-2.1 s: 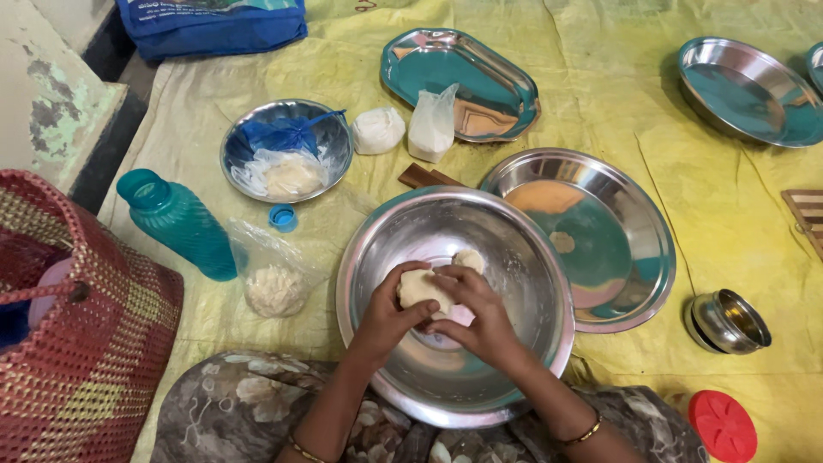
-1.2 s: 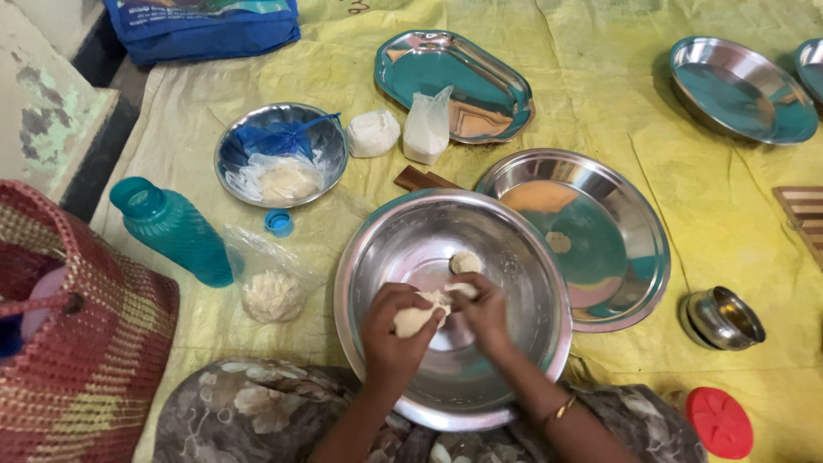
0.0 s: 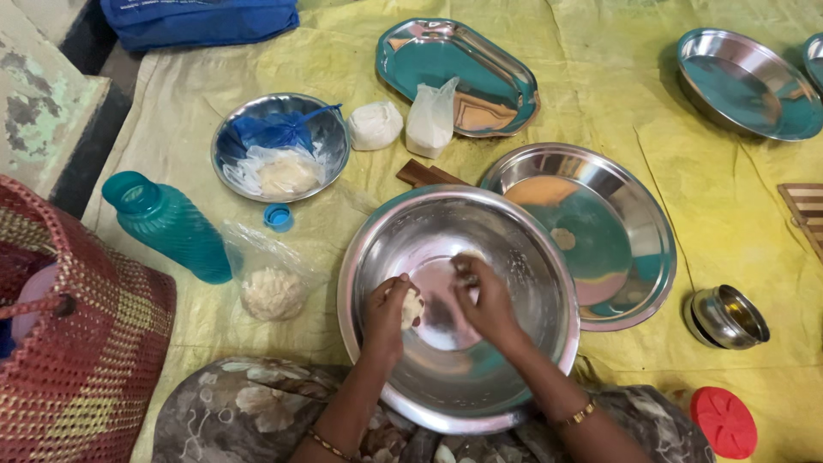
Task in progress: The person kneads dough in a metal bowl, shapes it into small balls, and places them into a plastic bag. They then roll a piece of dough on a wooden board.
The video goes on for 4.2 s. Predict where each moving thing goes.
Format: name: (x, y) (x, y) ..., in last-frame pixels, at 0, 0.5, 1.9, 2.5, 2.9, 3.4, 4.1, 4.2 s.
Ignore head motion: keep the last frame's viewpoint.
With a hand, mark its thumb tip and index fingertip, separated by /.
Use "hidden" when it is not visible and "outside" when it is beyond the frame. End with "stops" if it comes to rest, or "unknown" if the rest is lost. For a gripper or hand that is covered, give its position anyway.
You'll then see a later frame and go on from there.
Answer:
large lump of dough: (410, 307) (412, 279) (356, 289) (386, 314) (423, 297) (410, 291) hidden hidden
left hand: (402, 276)/(414, 289) (400, 288)/(396, 254) (328, 273)/(355, 263) (358, 266)/(377, 294) (413, 289)/(401, 255) (286, 229)/(275, 257) (246, 264)/(251, 272) (244, 265)/(251, 273)
right hand: (454, 281)/(457, 260) (497, 243)/(488, 235) (551, 247)/(521, 247) (524, 250)/(496, 276) (420, 316)/(419, 272) (401, 288)/(398, 261) (261, 258)/(270, 241) (258, 249)/(271, 246)

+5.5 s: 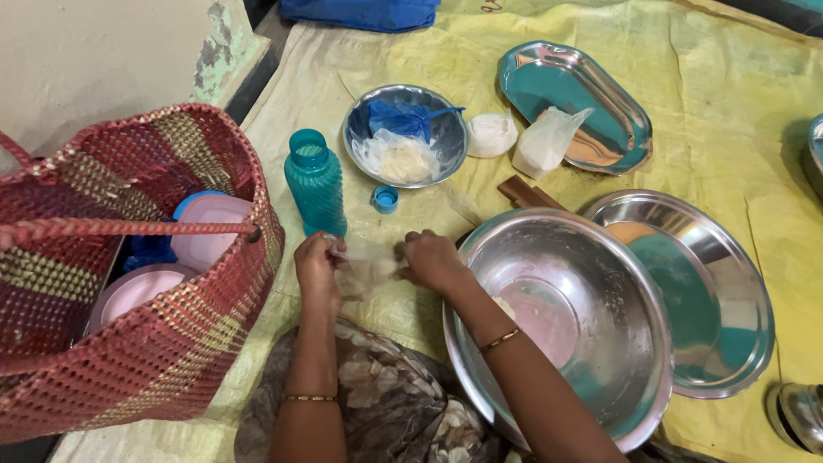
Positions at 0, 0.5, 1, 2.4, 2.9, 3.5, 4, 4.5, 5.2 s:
small piece of dough: (504, 309) (504, 309) hidden (525, 290) (533, 335) (529, 336) (525, 336) (510, 283) (507, 303)
clear plastic bag of dough: (366, 270) (389, 244) (423, 208) (405, 225) stops
left hand: (330, 242)/(336, 249) (346, 237)/(356, 233) (412, 224)/(409, 189) (460, 298)/(442, 267) (457, 297)/(438, 268) (464, 295)/(453, 272) (457, 292)/(446, 269) stops
right hand: (396, 276)/(400, 261) (431, 203)/(435, 202) (433, 209)/(430, 189) (520, 292)/(526, 272) (512, 349)/(528, 324) (487, 270)/(501, 277) (524, 350)/(523, 324) (524, 292)/(521, 279) (512, 312)/(506, 287)

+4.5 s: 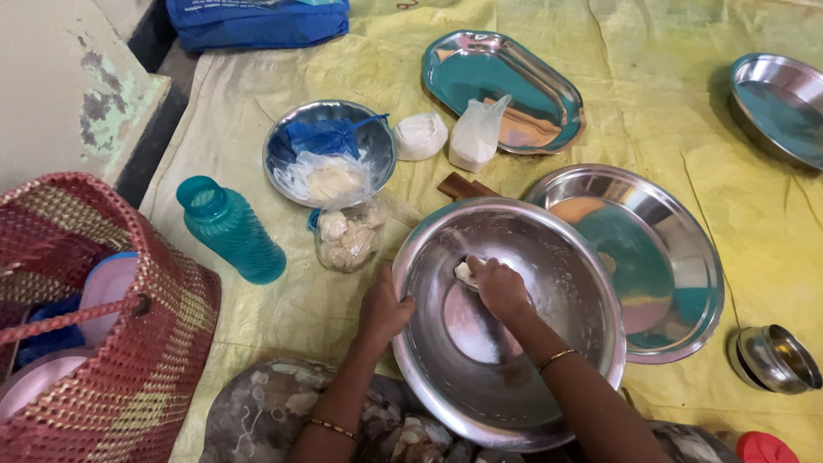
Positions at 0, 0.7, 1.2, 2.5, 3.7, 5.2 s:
large steel mixing bowl: (508, 323) (511, 325) (507, 319) (498, 319) (497, 320) (497, 311)
small piece of dough: (465, 273) (464, 294) (467, 290) (469, 300) stops
left hand: (412, 298)/(395, 274) (413, 298)/(391, 271) (410, 298)/(393, 282) (396, 308)/(379, 291) (397, 304)/(384, 287) (404, 298)/(389, 281)
right hand: (482, 278)/(477, 266) (472, 301)/(462, 277) (466, 332)/(468, 289) (760, 362)/(771, 357) (664, 277)/(642, 281) (452, 347)/(448, 302)

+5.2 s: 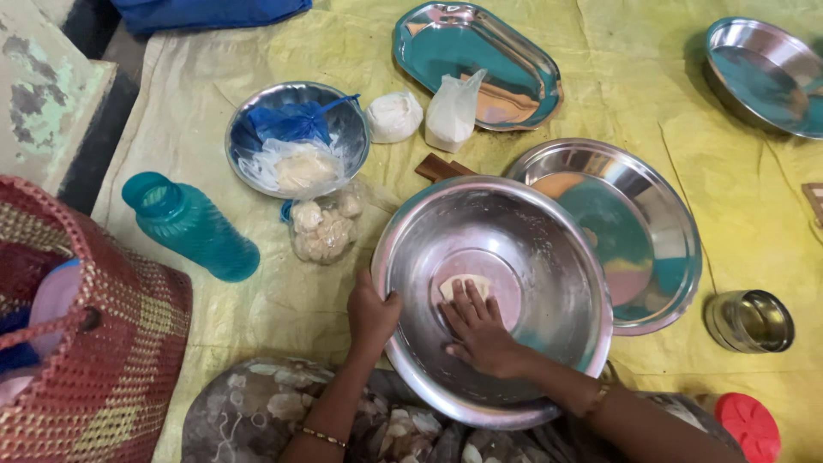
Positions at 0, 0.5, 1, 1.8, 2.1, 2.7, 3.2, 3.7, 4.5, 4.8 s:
large steel mixing bowl: (491, 302) (494, 302) (491, 304) (489, 304) (491, 308) (492, 305) (495, 305) (498, 310) (512, 327) (512, 327)
small piece of dough: (463, 288) (461, 256) (468, 341) (469, 305) (464, 265) (464, 303) (461, 261) (462, 289) (494, 338) (484, 328)
left hand: (396, 293)/(379, 277) (398, 296)/(378, 277) (395, 291)/(378, 275) (398, 292)/(378, 273) (400, 296)/(380, 275) (397, 291)/(383, 272) (399, 293)/(384, 272) (402, 287)/(380, 265) (483, 323)/(498, 299) (480, 330)/(490, 303)
right hand: (446, 340)/(441, 295) (464, 265)/(464, 247) (488, 353)/(463, 341) (467, 323)/(454, 299) (461, 268)/(472, 262) (477, 325)/(466, 296) (463, 278)/(452, 260) (475, 305)/(456, 282) (511, 314)/(508, 277) (479, 319)/(498, 273)

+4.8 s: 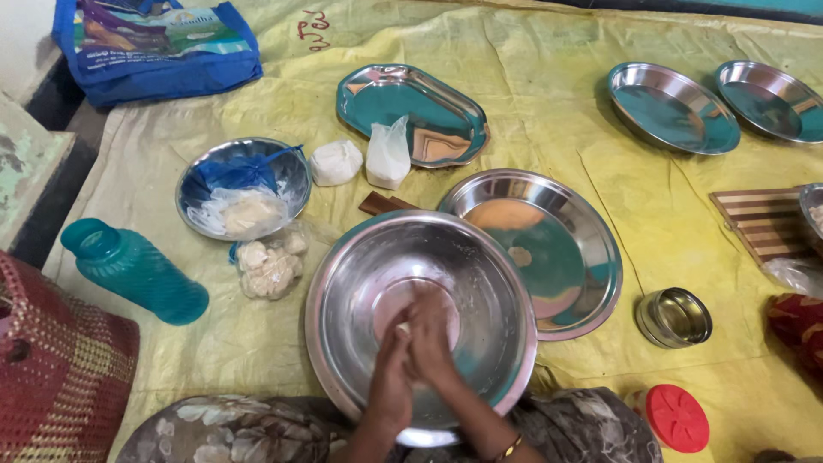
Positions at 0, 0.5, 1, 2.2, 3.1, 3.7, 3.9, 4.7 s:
small piece of dough: (404, 331) hidden hidden hidden (437, 312) (411, 322) (408, 321) (395, 317)
left hand: (392, 329)/(410, 308) (372, 319)/(392, 299) (381, 333)/(402, 316) (396, 312)/(419, 315) (420, 311)/(423, 293) (407, 323)/(406, 310) (398, 321)/(407, 322) (385, 322)/(400, 311)
right hand: (395, 321)/(412, 278) (396, 322)/(401, 287) (400, 316)/(415, 285) (416, 310)/(423, 281) (467, 279)/(440, 292) (427, 299)/(416, 312) (415, 305)/(409, 325) (406, 320)/(402, 324)

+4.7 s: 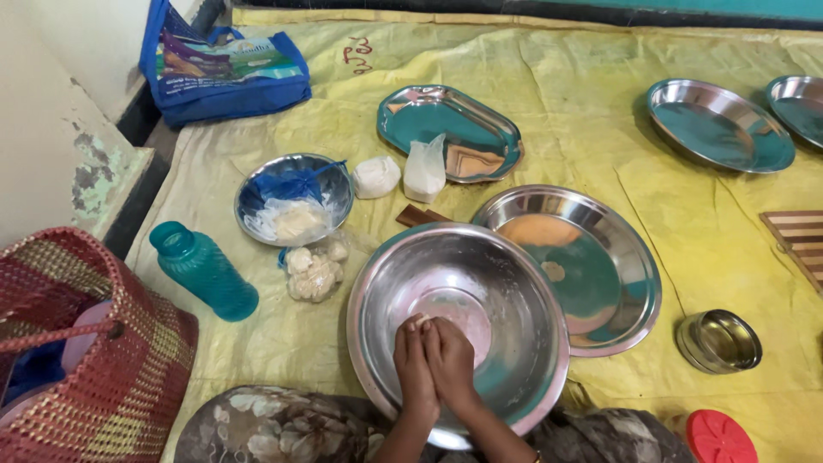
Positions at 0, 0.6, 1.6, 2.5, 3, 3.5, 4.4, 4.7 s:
large steel mixing bowl: (458, 334) (458, 334) (458, 334) (458, 334) (458, 334) (458, 334) (456, 262) (456, 208)
small piece of dough: (420, 320) (424, 341) (422, 329) (427, 335) (423, 342) (375, 341) (322, 320) (344, 323)
left hand: (411, 325)/(425, 316) (407, 323)/(426, 320) (396, 300)/(396, 279) (402, 291)/(427, 271) (407, 303)/(428, 271) (365, 312)/(374, 307) (307, 298)/(305, 296) (310, 286)/(341, 290)
right hand: (431, 323)/(427, 328) (428, 315)/(412, 325) (447, 323)/(422, 316) (451, 323)/(451, 280) (443, 333)/(446, 289) (521, 291)/(550, 268) (564, 278)/(564, 279) (554, 256)/(554, 253)

